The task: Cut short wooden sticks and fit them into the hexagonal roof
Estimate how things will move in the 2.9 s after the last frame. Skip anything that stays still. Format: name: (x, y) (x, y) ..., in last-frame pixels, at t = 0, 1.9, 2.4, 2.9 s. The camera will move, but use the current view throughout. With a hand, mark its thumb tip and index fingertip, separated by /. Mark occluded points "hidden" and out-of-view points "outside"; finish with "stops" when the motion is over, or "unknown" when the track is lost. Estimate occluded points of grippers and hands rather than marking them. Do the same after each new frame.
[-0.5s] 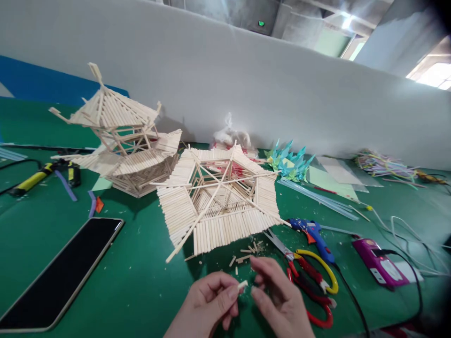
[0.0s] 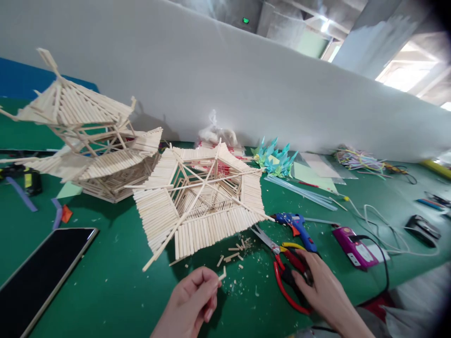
red and yellow scissors: (283, 259) (255, 305) (255, 308) (290, 271)
left hand: (219, 273)/(216, 293) (221, 288)/(221, 290) (224, 293)/(224, 295) unknown
right hand: (300, 272)/(296, 253) outside/(253, 291) (259, 335)/(253, 295) (290, 285)/(292, 272)

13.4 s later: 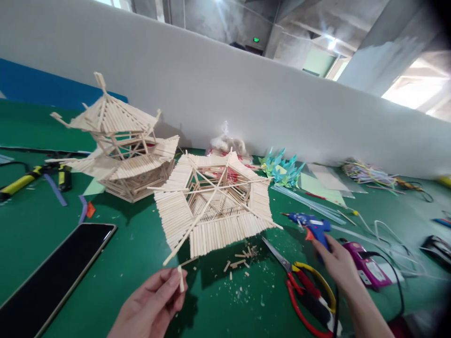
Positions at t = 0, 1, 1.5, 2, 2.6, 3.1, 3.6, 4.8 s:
blue hot glue gun: (316, 229) (298, 235) stops
short wooden stick: (181, 279) (182, 294) (183, 273) (184, 252) (185, 248) (187, 247) stops
right hand: (315, 238)/(317, 237) (183, 311)/(181, 279) (192, 279)/(184, 258) (187, 263)/(182, 245) (189, 257)/(183, 241) (198, 266)/(190, 239) (200, 265)/(192, 240) (195, 265)/(190, 238)

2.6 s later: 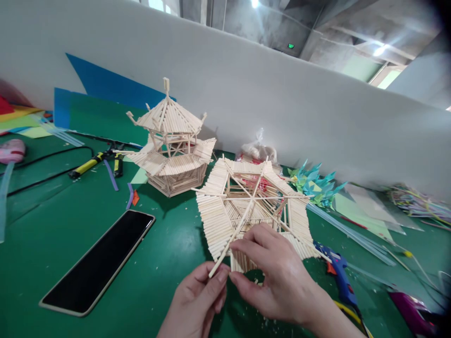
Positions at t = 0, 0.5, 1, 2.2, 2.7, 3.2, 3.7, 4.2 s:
left hand: (229, 268)/(229, 278) (231, 269)/(230, 275) (236, 261)/(233, 260) (240, 259)/(238, 261) (238, 260)/(237, 255) (238, 257)/(239, 253) (238, 256)/(238, 249) (234, 259)/(235, 258)
right hand: (236, 271)/(229, 251) (243, 283)/(236, 251) (246, 283)/(239, 253) (241, 282)/(235, 249) (241, 279)/(234, 249) stops

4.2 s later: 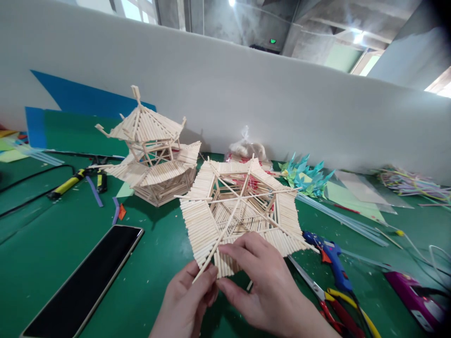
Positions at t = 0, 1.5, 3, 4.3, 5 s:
short wooden stick: hidden hidden hidden (235, 325) (212, 298)
left hand: (218, 265)/(220, 263) (222, 262)/(222, 251) (205, 318)/(202, 319) (239, 318)/(235, 335) (213, 295)/(209, 297)
right hand: (225, 283)/(217, 254) (224, 282)/(218, 254) outside outside/(238, 337) (214, 322)/(214, 334)

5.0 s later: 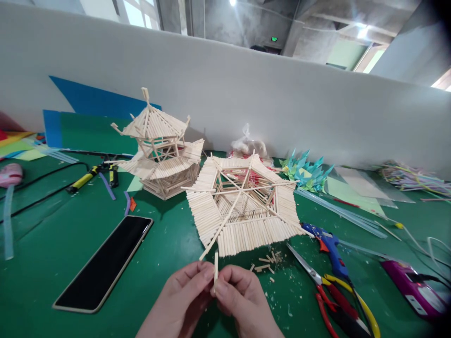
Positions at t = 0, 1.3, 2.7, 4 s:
short wooden stick: (216, 269) (215, 253) stops
left hand: (217, 266)/(213, 269) (222, 259)/(217, 257) (223, 256)/(220, 250) (224, 253)/(219, 253)
right hand: (217, 285)/(218, 299) (218, 264)/(214, 279) (222, 262)/(218, 278) (222, 263)/(217, 276)

